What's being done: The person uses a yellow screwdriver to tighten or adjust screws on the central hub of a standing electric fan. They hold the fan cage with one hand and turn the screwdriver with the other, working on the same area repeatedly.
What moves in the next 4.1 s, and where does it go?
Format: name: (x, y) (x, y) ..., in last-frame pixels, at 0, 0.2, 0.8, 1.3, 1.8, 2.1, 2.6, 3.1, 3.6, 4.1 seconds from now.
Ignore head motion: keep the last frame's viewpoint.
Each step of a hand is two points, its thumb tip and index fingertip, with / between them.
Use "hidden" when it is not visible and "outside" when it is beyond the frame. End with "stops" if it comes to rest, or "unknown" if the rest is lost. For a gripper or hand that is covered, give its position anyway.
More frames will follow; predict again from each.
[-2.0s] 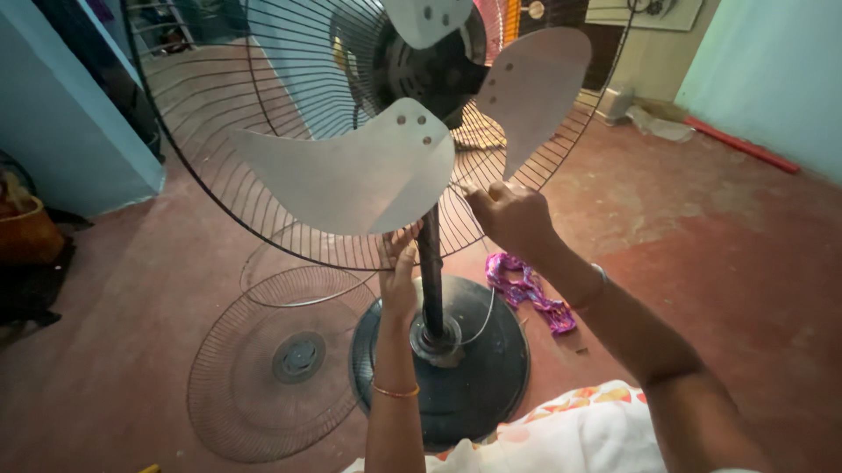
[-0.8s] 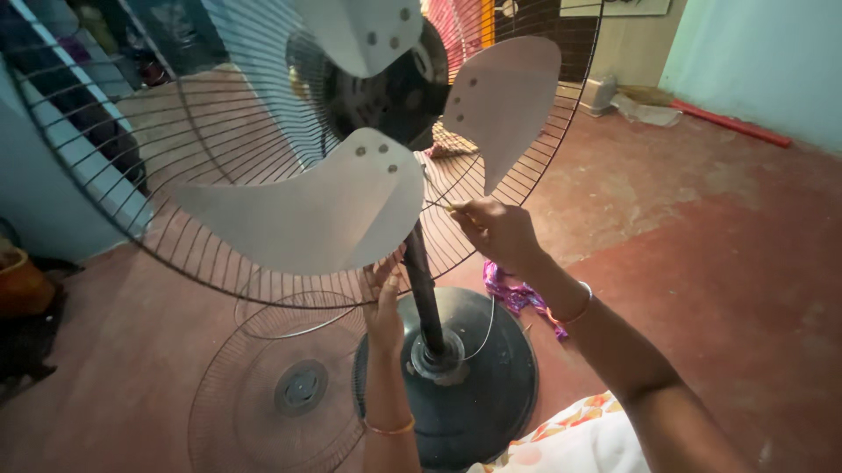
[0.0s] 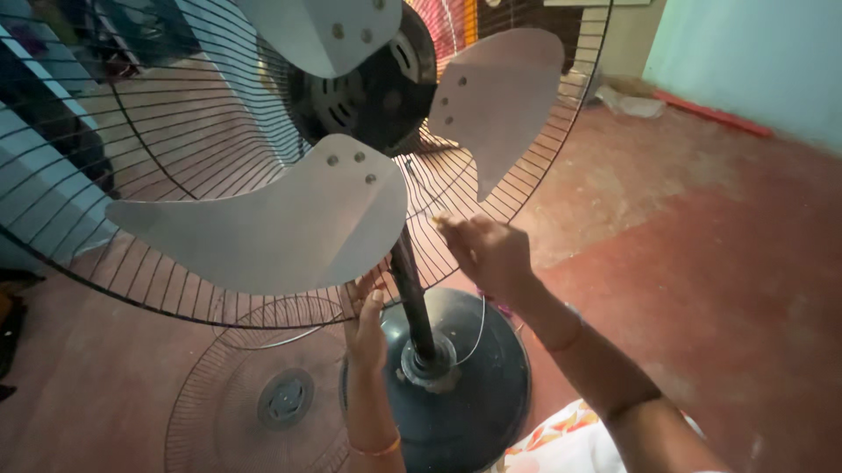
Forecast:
yellow screwdriver: (442, 222) (412, 236) (421, 232) (424, 241) (436, 225) (422, 231) (416, 236) (432, 240) (448, 231) (437, 235)
right hand: (439, 233)/(439, 225) (423, 243)/(418, 233) (422, 247)/(424, 238) (430, 249)/(430, 240) (437, 234)/(436, 229) (427, 238)/(422, 231) (422, 251)/(420, 240) (431, 245)/(434, 240) (448, 236)/(454, 232) (436, 236)/(450, 240)

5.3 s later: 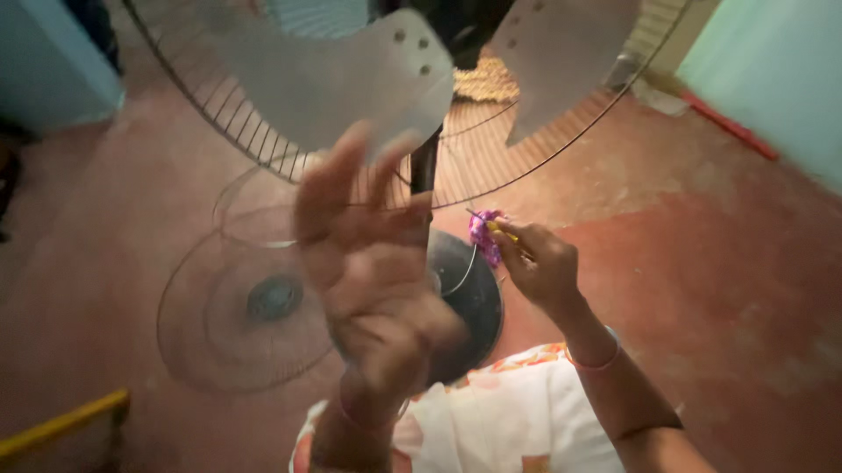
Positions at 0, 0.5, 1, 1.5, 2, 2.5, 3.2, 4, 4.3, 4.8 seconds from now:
yellow screwdriver: (501, 231) (548, 271) (553, 284) (552, 285) (541, 277) (542, 276) (508, 235) (475, 141) (471, 143) (480, 137)
left hand: (430, 300)/(342, 200) outside/(833, 349) (760, 404)/(763, 313) (730, 391)/(734, 323) (636, 279)/(636, 229) (547, 195)/(541, 162) (485, 254)/(488, 223) (453, 191)/(441, 154) stops
right hand: (501, 237)/(505, 226) (536, 263)/(540, 251) (542, 286)/(544, 266) (540, 279)/(545, 262) (531, 277)/(537, 262) (532, 274)/(540, 261) (505, 232)/(510, 219) (467, 143)/(471, 131) (462, 144)/(467, 132) (475, 138)/(480, 128)

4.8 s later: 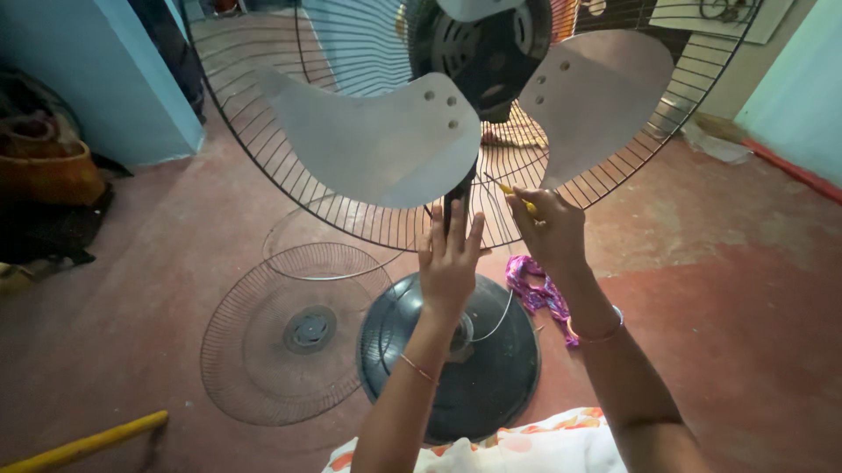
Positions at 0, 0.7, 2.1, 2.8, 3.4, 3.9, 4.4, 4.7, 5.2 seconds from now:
yellow screwdriver: (517, 197) (518, 198) (501, 197) (469, 199) (477, 200) (512, 207) (513, 203) (491, 204) (513, 204)
right hand: (512, 198)/(517, 188) (509, 201)/(514, 194) (505, 211)/(500, 189) (483, 227)/(476, 196) (491, 232)/(484, 198) (518, 220)/(507, 193) (511, 211)/(494, 180) (498, 219)/(482, 187) (519, 219)/(502, 188)

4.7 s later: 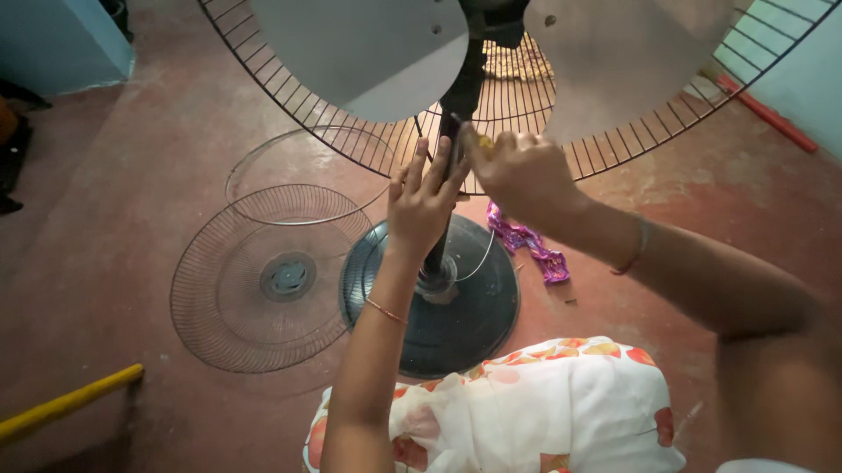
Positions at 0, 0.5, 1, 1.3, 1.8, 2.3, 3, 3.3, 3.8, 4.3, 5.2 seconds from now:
yellow screwdriver: (480, 139) (502, 140) (461, 126) (488, 136) (468, 134) (481, 146) (477, 135) (515, 143) (497, 145) (485, 138) (511, 148)
left hand: (470, 194)/(467, 155) (470, 193)/(468, 158) (454, 185)/(457, 165) (471, 194)/(469, 160) stops
right hand: (486, 157)/(471, 120) (508, 157)/(492, 122) (463, 168)/(464, 138) (500, 162)/(489, 127) (471, 155)/(456, 118) (487, 164)/(470, 124) (481, 156)/(464, 120) (519, 156)/(497, 122) (501, 157)/(481, 120) (489, 159)/(473, 120) (510, 158)/(490, 121)

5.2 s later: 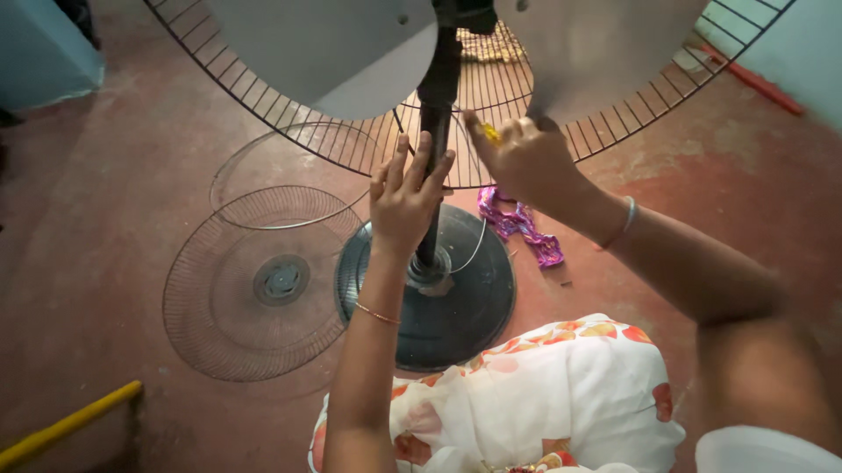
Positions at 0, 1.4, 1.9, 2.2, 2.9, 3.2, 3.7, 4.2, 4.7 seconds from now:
yellow screwdriver: (488, 133) (468, 137) (451, 126) (482, 138) (502, 133) (509, 166) (522, 183) (525, 201) (506, 208)
left hand: (453, 185)/(449, 150) (446, 188)/(447, 154) (451, 189)/(442, 162) (452, 191)/(449, 155) (453, 193)/(450, 156) (448, 183)/(444, 152) (479, 159)/(444, 118) (476, 146)/(440, 111) (477, 148)/(442, 113)
right hand: (488, 143)/(464, 106) (469, 153)/(452, 113) (455, 148)/(438, 108) (488, 154)/(470, 115) (504, 142)/(480, 110) (516, 191)/(508, 161) (520, 185)/(522, 163) (521, 204)/(524, 184) (503, 213)/(504, 192)

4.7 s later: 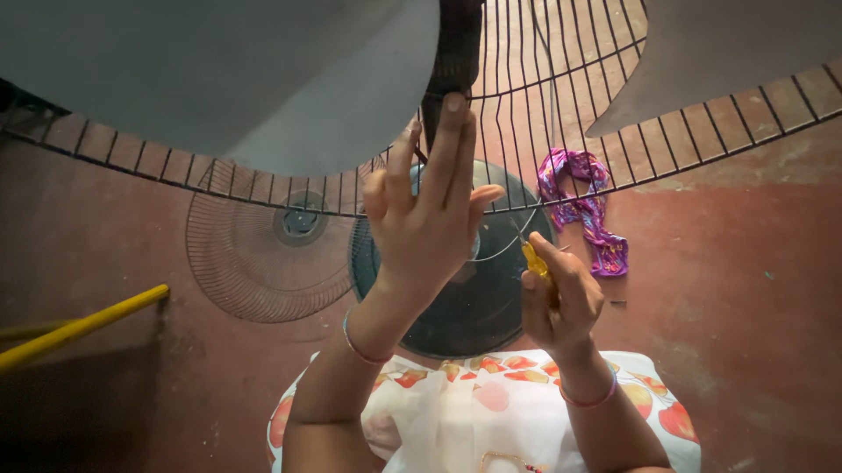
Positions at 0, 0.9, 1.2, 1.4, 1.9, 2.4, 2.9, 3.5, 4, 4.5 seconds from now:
yellow screwdriver: (534, 260) (560, 258) (575, 269) (616, 277) (590, 174) (524, 107) (569, 135) (561, 106) (559, 120) (498, 124)
left hand: (499, 186)/(461, 117) (496, 207)/(463, 133) (485, 203)/(465, 139) (481, 201)/(462, 141) (479, 207)/(458, 149) stops
right hand: (529, 267)/(539, 238) (547, 259)/(572, 252) (562, 277)/(621, 285) (605, 269)/(684, 282) (579, 154)/(719, 180) (518, 106)/(532, 78) (532, 120)/(534, 77) (544, 101)/(561, 72) (553, 115)/(554, 85) (506, 102)/(537, 79)

